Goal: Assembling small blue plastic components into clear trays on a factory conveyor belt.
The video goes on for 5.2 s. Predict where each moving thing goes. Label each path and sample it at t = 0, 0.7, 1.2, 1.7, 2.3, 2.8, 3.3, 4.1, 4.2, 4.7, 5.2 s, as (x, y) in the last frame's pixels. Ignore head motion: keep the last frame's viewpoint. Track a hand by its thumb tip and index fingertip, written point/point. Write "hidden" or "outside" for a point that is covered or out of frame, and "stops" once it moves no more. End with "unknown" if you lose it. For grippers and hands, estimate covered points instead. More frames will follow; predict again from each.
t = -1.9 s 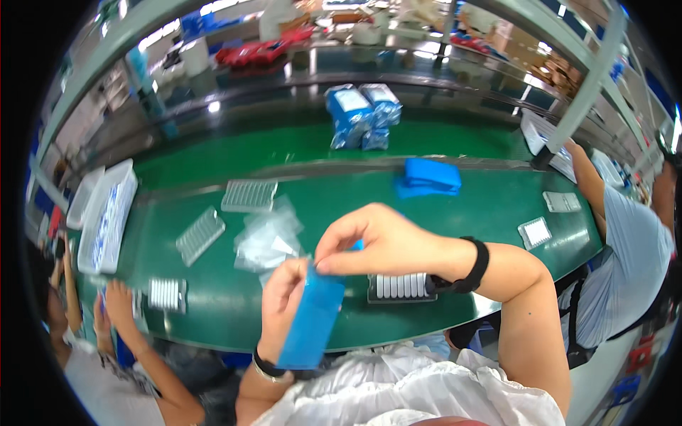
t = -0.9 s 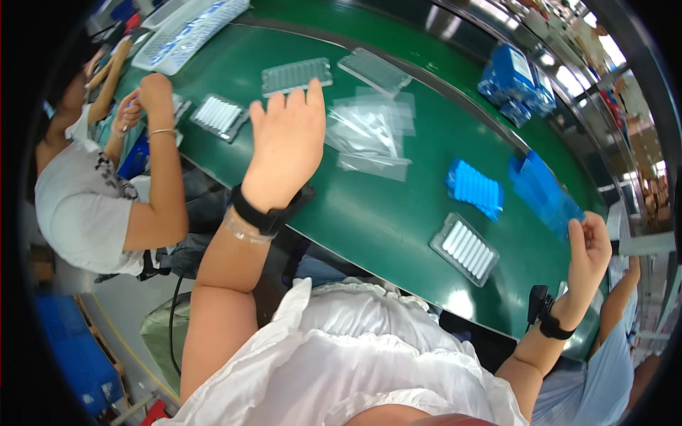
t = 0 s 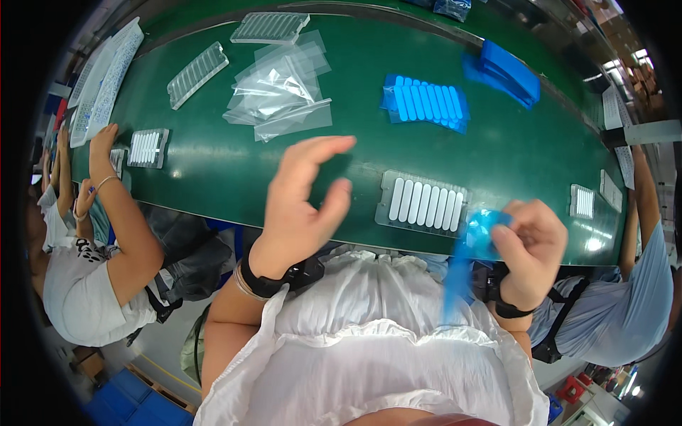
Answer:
blue film sheet: (469, 253) (432, 211) (434, 211) (435, 212) (425, 208) (425, 205) (427, 207) (419, 103) (424, 97) stops
clear plastic tray: (422, 203) (422, 203) (422, 203) (422, 203) (422, 203) (422, 203) (422, 203) (422, 203) (422, 203) (540, 140) (566, 147)
left hand: (342, 185)/(348, 140) (368, 218)/(377, 216) (371, 221)/(379, 217) (369, 221)/(375, 220) (366, 227)/(371, 215) (369, 221)/(364, 210) (373, 227)/(394, 190) (381, 224)/(382, 134) (384, 230)/(388, 141) (328, 201)/(292, 133) (160, 174)/(172, 118)
right hand: (492, 231)/(504, 231) (473, 220)/(483, 225) (476, 220)/(486, 224) (477, 221)/(487, 226) (492, 216)/(509, 202) (491, 226)/(491, 228) (465, 226)/(475, 226) (435, 129)/(432, 71) (435, 133)/(432, 70) (535, 170)/(547, 107) (569, 153)/(573, 108)

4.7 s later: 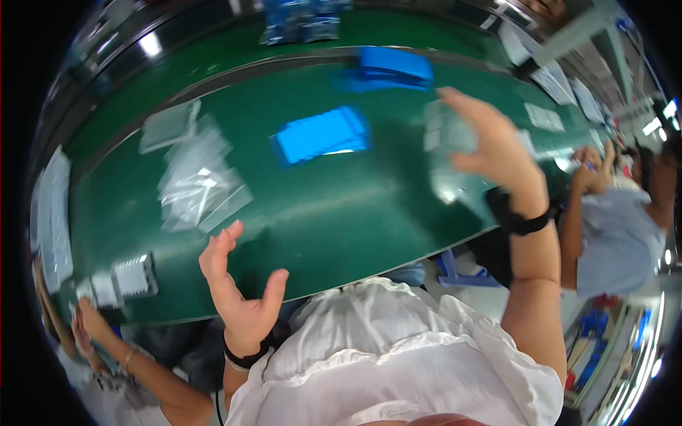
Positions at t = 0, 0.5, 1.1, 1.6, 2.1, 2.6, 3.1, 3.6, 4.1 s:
clear plastic tray: (451, 128) (487, 114) stops
clear plastic tray: (135, 276) (135, 276) (319, 242) (351, 226) stops
blue film sheet: hidden hidden (401, 66) (300, 189) (260, 249) (201, 255) (361, 101) (367, 214) (368, 214)
left hand: (280, 269)/(225, 227) (137, 291)/(126, 238) (304, 265)/(306, 207) (302, 202)/(260, 157) (209, 213)/(220, 181) (184, 201)/(192, 194) (196, 230)/(197, 222) (317, 279)/(330, 266) (330, 269)/(339, 255)
right hand: (460, 155)/(448, 92) (492, 117)/(479, 74) (422, 68)/(423, 57) (362, 191)/(350, 141) (236, 211)/(242, 185) (194, 211)/(203, 196) (401, 73)/(418, 78) (400, 184)/(409, 177) (397, 186)/(407, 180)

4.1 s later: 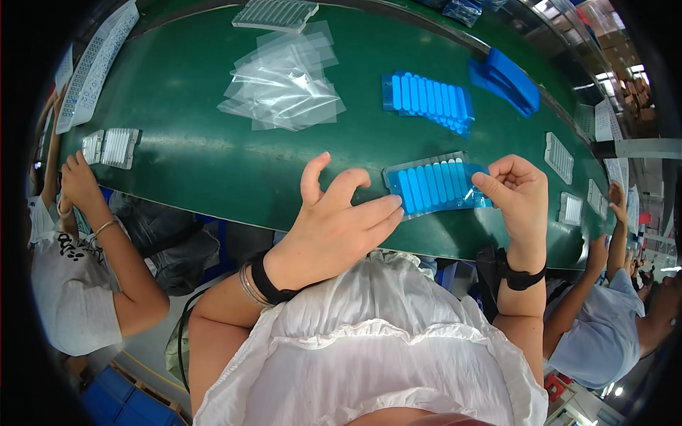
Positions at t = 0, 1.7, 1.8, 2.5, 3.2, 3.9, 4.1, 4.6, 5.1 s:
clear plastic tray: (427, 184) (427, 184) (427, 184) (427, 184) (203, 79) (212, 81) stops
blue film sheet: (438, 187) (425, 194) (424, 194) (441, 102) (422, 96) stops
clear plastic tray: (119, 147) (119, 147) (119, 147) (119, 147) (119, 147) (169, 160) (330, 181) (429, 176) (429, 176)
blue film sheet: hidden hidden hidden hidden hidden hidden (517, 82) (514, 74) (425, 125)
left hand: (377, 223)/(392, 214) (385, 227)/(386, 178) (385, 227)/(386, 177) (386, 217)/(370, 118) (196, 118)/(161, 80) (156, 177)/(172, 134) (294, 196)/(346, 147) (425, 194)/(443, 94) (396, 146)/(384, 124)
right hand: (476, 176)/(486, 175) (467, 197)/(467, 195) (451, 198)/(451, 196) (489, 108)/(499, 114) (504, 220)/(539, 161) (544, 135)/(550, 124) (535, 82)/(540, 78) (514, 86)/(525, 69) (472, 103)/(467, 75)

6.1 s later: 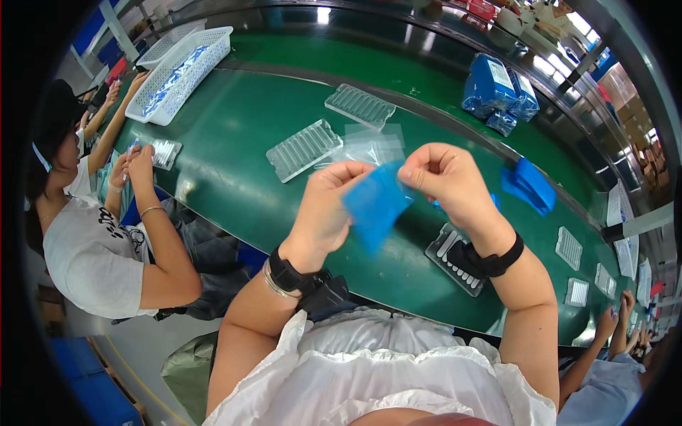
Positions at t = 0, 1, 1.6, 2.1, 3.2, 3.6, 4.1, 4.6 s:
blue film sheet: (377, 204) (538, 260) (526, 289) (454, 286) (461, 291) (459, 294) (450, 294) (455, 291)
left hand: (371, 174)/(376, 172) (343, 196)/(355, 189) (425, 259)/(467, 229) (383, 287)/(403, 277) (405, 302)/(416, 302) (396, 288)/(414, 294) (397, 283)/(406, 290) (427, 320)/(449, 326)
right hand: (398, 174)/(401, 175) (575, 281)/(579, 282) (564, 303)/(568, 305) (493, 282)/(498, 282) (497, 285)/(502, 288) (496, 292)/(502, 294) (467, 296)/(469, 298) (503, 309)/(505, 308)

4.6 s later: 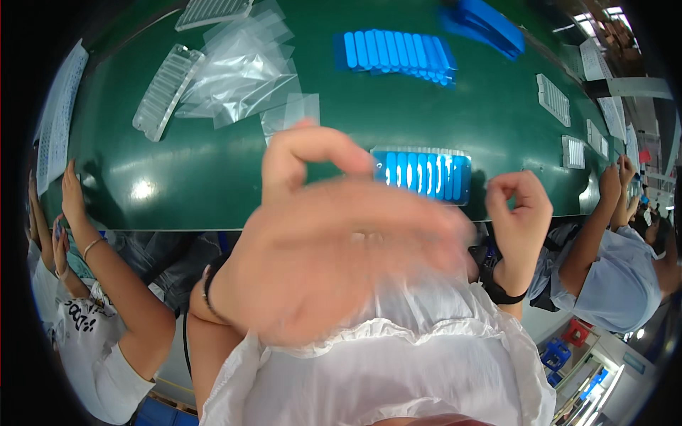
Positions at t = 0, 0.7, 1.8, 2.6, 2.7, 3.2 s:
clear plastic tray: (421, 176) (421, 176) (421, 176) (421, 176) (421, 176) (529, 96)
blue film sheet: (421, 177) (421, 177) (421, 177) (395, 49) (390, 52) (390, 52)
left hand: (377, 266)/(414, 271) (215, 172)/(207, 110) (238, 179)/(240, 111) (389, 212)/(391, 120) (385, 212)/(386, 123) (355, 195)/(323, 114)
right hand: (493, 188)/(495, 187) (495, 193)/(498, 195) (468, 181)/(473, 182) (441, 55)/(458, 53) (429, 113)/(449, 60) (533, 131)/(541, 83)

